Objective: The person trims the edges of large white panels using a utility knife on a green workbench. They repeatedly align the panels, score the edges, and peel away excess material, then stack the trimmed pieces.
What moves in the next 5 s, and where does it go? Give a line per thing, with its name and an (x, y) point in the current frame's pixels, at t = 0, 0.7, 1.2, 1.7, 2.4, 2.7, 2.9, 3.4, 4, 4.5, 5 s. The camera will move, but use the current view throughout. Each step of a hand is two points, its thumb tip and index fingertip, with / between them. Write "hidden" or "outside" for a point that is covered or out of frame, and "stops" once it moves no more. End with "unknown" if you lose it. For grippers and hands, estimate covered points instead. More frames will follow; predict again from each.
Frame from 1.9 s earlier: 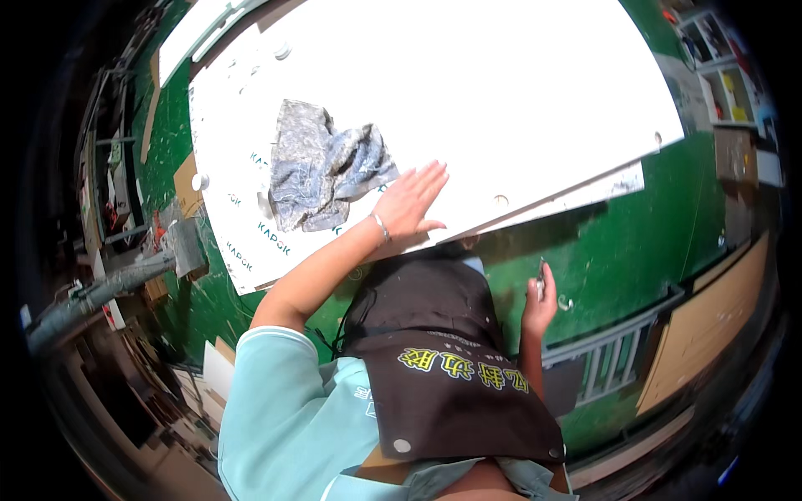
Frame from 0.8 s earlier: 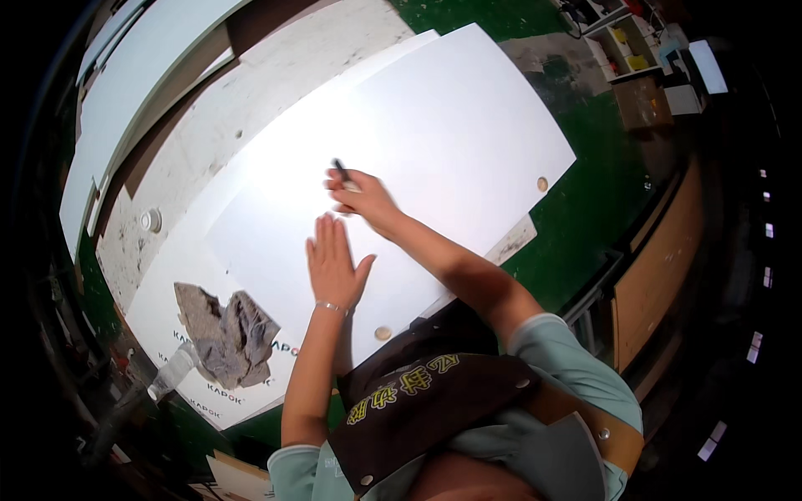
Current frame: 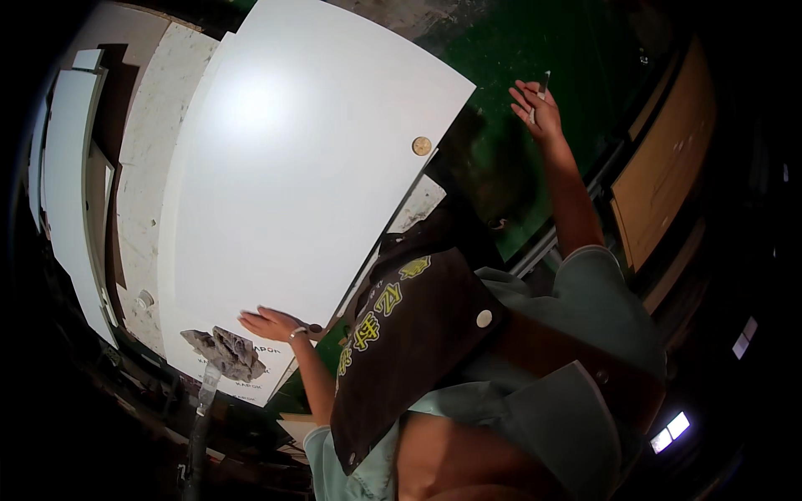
large white KAPOK panel with hinge holes: (294, 157) (324, 193) (311, 181) (307, 185) (309, 203) (314, 220) (298, 242) stops
small metal utility knife blade: (544, 85) (503, 101) (504, 85) (509, 82) (505, 86) (507, 102) (440, 173) (306, 329) (296, 334) (302, 361) (308, 384)
left hand: (259, 307)/(242, 312) (307, 377)/(307, 364) (317, 356)/(311, 357) (316, 359)/(314, 354) (318, 364)/(314, 355) (317, 363)/(315, 357) (306, 367)/(310, 358) (292, 357)/(298, 351) (297, 357)/(302, 350) (303, 367)/(309, 362) (300, 364)/(302, 358)
right hand: (526, 90)/(524, 83) (490, 116)/(483, 104) (492, 100)/(488, 87) (496, 97)/(492, 83) (494, 102)/(491, 91) (504, 117)/(505, 101) (468, 155)/(465, 141) (314, 331)/(299, 325) (305, 338)/(291, 331) (310, 369)/(294, 368) (317, 386)/(309, 382)

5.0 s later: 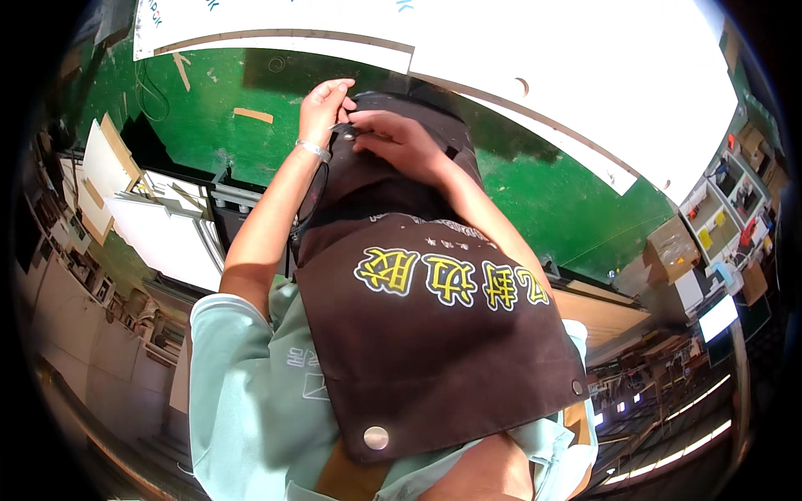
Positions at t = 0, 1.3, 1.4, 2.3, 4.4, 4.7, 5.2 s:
large white KAPOK panel with hinge holes: (595, 63) (600, 39) (597, 36) (718, 62) (594, 101) (579, 104) (530, 91)
small metal utility knife blade: (343, 123) hidden hidden hidden (713, 195) (643, 144) (383, 144)
left hand: (344, 82)/(353, 81) (391, 66)/(380, 48) (383, 65)/(366, 45) unknown
right hand: (361, 143)/(351, 123) (670, 197)/(673, 193) (665, 187)/(667, 182) unknown

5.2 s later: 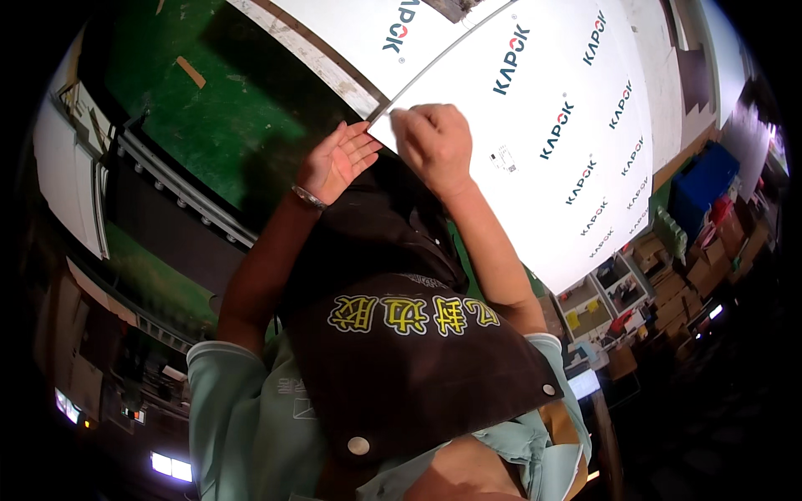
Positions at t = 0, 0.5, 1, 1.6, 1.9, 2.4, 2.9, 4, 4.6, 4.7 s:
large white KAPOK panel with hinge holes: (545, 138) (540, 114) (552, 133) (561, 122) (556, 140) (531, 141) (377, 49) (548, 89) (597, 4) outside
small metal utility knife blade: (391, 114) (405, 75) (469, 57) outside (491, 16) (427, 171) (586, 207) (636, 130) (671, 88) (673, 83)
left hand: (340, 123)/(368, 127) (352, 114)/(373, 115) (377, 175)/(380, 169) (371, 177)/(373, 172) (347, 159)/(371, 173) (321, 110)/(335, 114) (158, 75)/(169, 91) (282, 162)/(306, 161) outside outside
right hand: (404, 122)/(406, 117) (422, 79)/(425, 77) (488, 61)/(486, 60) outside (508, 43)/(504, 33) (448, 182)/(449, 178) (573, 197)/(566, 192) (631, 131)/(621, 127) (666, 89)/(656, 83) (664, 80)/(654, 74)

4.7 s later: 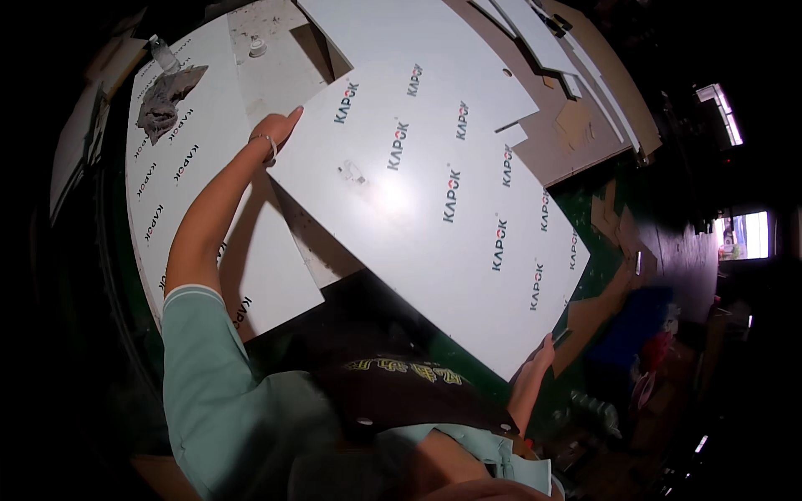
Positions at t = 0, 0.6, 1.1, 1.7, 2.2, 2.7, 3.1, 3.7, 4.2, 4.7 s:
large white KAPOK panel with hinge holes: (439, 207) (435, 95) (425, 102) (410, 89) (410, 104) (415, 109) (432, 127) (448, 142) (465, 143) (420, 101)
small metal utility knife blade: (561, 337) (540, 261) (508, 180) (537, 129) (502, 135) (478, 150) (488, 145) (432, 175) (434, 175) (462, 150)
left hand: (299, 109)/(284, 134) (361, 121)/(349, 92) (408, 190)/(402, 153) (388, 242)/(382, 208) (390, 239)/(366, 213) (389, 230)/(373, 212) (400, 226)/(391, 212) (428, 227)/(419, 203) (425, 218)/(416, 199) (397, 200)/(404, 209)
right hand: (549, 333)/(539, 327) (497, 198)/(487, 198) (495, 180)/(485, 178) (542, 145)/(540, 133) (518, 152)/(512, 137) (496, 165)/(488, 149) (501, 166)/(493, 149) (459, 191)/(449, 174) (449, 200)/(441, 179) (475, 172)/(471, 153)

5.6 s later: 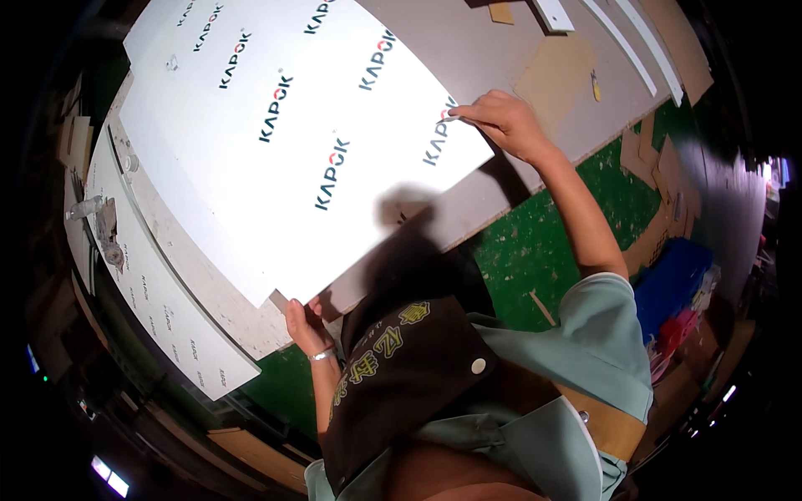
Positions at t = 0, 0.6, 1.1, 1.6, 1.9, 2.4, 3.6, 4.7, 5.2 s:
large white KAPOK panel with hinge holes: (282, 119) (339, 123) (379, 97) (400, 75) (406, 80) (404, 80) (366, 71) (358, 39) (376, 79)
small metal utility knife blade: (447, 116) outside (347, 62) (358, 219) (378, 254) (361, 220) (342, 208) hidden (237, 76)
left hand: (292, 301)/(297, 294) (353, 339)/(358, 327) (383, 286)/(397, 265) (381, 261)/(404, 231) (383, 260)/(402, 233) (379, 254)/(399, 230) (413, 252)/(419, 249) (457, 312)/(458, 301) (445, 297)/(452, 291)
right hand: (471, 118)/(455, 110) outside (273, 135)/(264, 138) (363, 200)/(357, 209) (387, 225)/(377, 237) (385, 219)/(371, 225) (351, 197)/(349, 200) (202, 9)/(199, 9) (239, 68)/(238, 67)

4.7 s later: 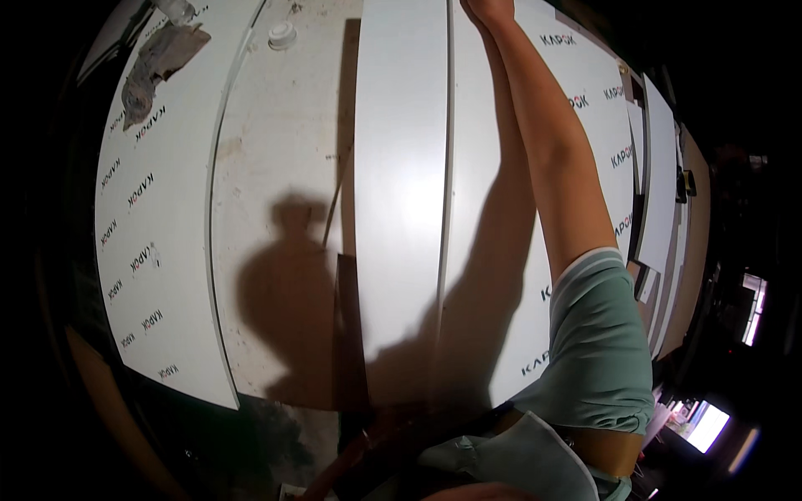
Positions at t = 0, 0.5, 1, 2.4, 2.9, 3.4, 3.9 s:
large white KAPOK panel with hinge holes: (533, 163) (534, 232) (540, 296) (556, 230) stops
small metal utility knife blade: hidden (445, 90) (435, 253) (511, 325) (476, 309) (278, 295) (260, 168)
left hand: (422, 409)/(424, 398) (435, 398)/(436, 394) (439, 372)/(453, 370) (428, 337)/(458, 333) (348, 337)/(354, 337) (259, 316)/(266, 308) (239, 351)/(245, 347)
right hand: outside (457, 87)/(453, 83) (469, 252)/(457, 253) (513, 341)/(511, 330) (481, 323)/(478, 311) (297, 299)/(289, 294) (276, 172)/(271, 171)

